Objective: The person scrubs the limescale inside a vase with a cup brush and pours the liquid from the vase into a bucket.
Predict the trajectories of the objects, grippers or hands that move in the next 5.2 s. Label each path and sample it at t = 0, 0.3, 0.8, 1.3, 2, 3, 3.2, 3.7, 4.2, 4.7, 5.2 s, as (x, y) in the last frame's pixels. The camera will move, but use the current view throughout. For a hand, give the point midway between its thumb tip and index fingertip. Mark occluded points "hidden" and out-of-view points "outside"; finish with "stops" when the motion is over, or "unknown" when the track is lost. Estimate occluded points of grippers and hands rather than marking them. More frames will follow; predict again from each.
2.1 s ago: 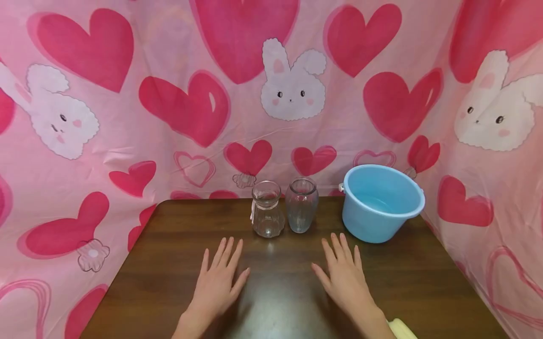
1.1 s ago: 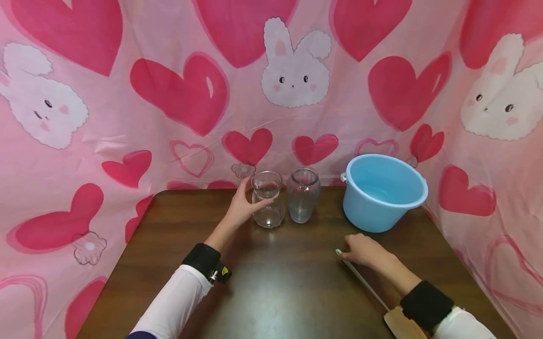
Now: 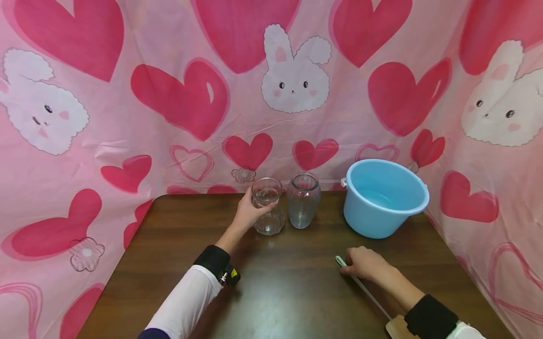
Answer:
clear glass vase with ribbon: (268, 207) (269, 214) (274, 234) (285, 259) (293, 272) stops
sponge cup brush with green handle: (375, 302) (375, 302) (375, 302) (375, 302) (375, 302) (375, 302) (376, 304) (373, 284) (361, 233) (341, 206) (320, 215)
left hand: (264, 196) (265, 204) (272, 224) (285, 252) (292, 266) (229, 246) unknown

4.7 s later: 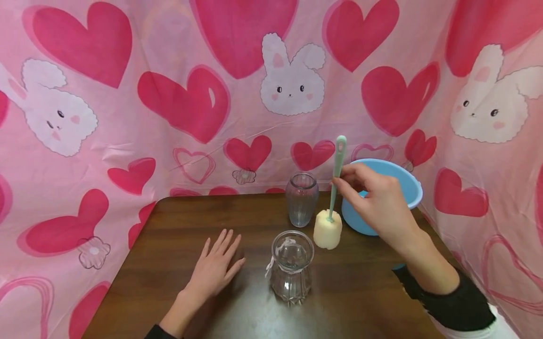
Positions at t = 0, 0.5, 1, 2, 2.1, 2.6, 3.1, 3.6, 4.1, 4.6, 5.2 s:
sponge cup brush with green handle: (333, 196) (315, 204) (304, 227) (295, 249) (295, 250) (296, 255) (297, 255) (296, 253) (301, 253) (303, 256) (300, 265)
right hand: (332, 184) (314, 194) (304, 220) (293, 242) (293, 242) (294, 248) (296, 248) (295, 247) (303, 246) (309, 246) (337, 229)

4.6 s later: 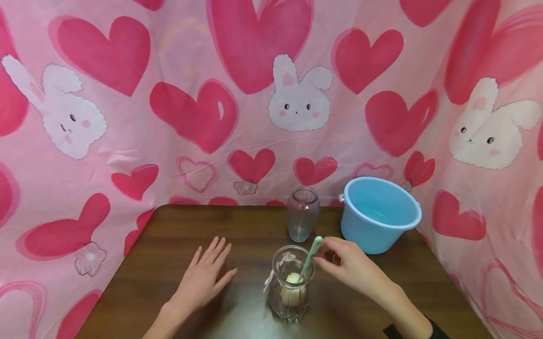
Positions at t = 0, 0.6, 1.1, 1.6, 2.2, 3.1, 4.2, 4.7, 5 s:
clear glass vase with ribbon: (290, 284) (290, 284) (291, 283) (291, 282) (292, 280) (291, 274) (295, 274) stops
sponge cup brush with green handle: (304, 270) (300, 279) (300, 279) (300, 279) (300, 279) (300, 266) (302, 252) (296, 258) (307, 244)
left hand: (229, 260) (264, 269) (289, 269) (294, 271) (296, 274) (296, 265) stops
right hand: (312, 260) (339, 244) (341, 250) (339, 253) (337, 252) (297, 254) (304, 239) (296, 243) (309, 230)

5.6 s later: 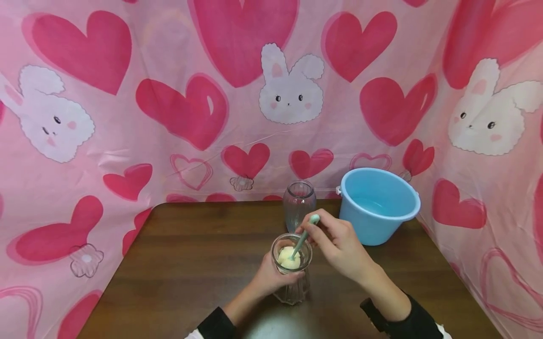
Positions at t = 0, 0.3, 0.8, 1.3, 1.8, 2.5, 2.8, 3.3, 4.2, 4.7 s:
sponge cup brush with green handle: (299, 246) (293, 255) (299, 244) (291, 253) (291, 256) (291, 255) (297, 238) (297, 243) (294, 243) (294, 249)
right hand: (298, 233) (291, 240) (298, 230) (290, 238) (286, 239) (286, 237) (293, 221) (294, 224) (288, 232) (288, 237)

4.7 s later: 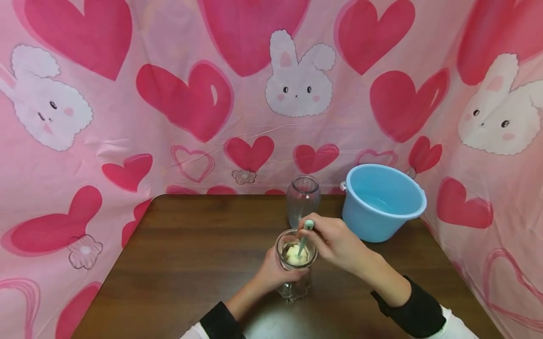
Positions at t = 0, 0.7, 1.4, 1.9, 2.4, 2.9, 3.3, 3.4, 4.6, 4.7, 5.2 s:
right hand: (296, 236) (295, 247) (292, 246) (301, 236) (309, 231) (297, 240) (298, 231) (294, 235) (300, 224) stops

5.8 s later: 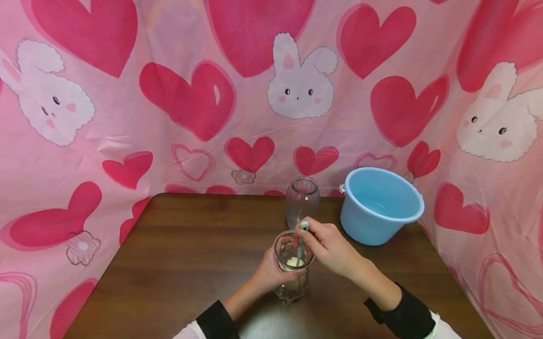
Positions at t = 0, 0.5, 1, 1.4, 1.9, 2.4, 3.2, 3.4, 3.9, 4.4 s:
sponge cup brush with green handle: (300, 251) (303, 251) (307, 246) (302, 256) (304, 252) (304, 245) (304, 244) (299, 248) (302, 241) (298, 250)
right hand: (295, 237) (298, 239) (303, 233) (296, 243) (301, 242) (303, 237) (306, 233) (298, 236) (301, 230) (297, 242)

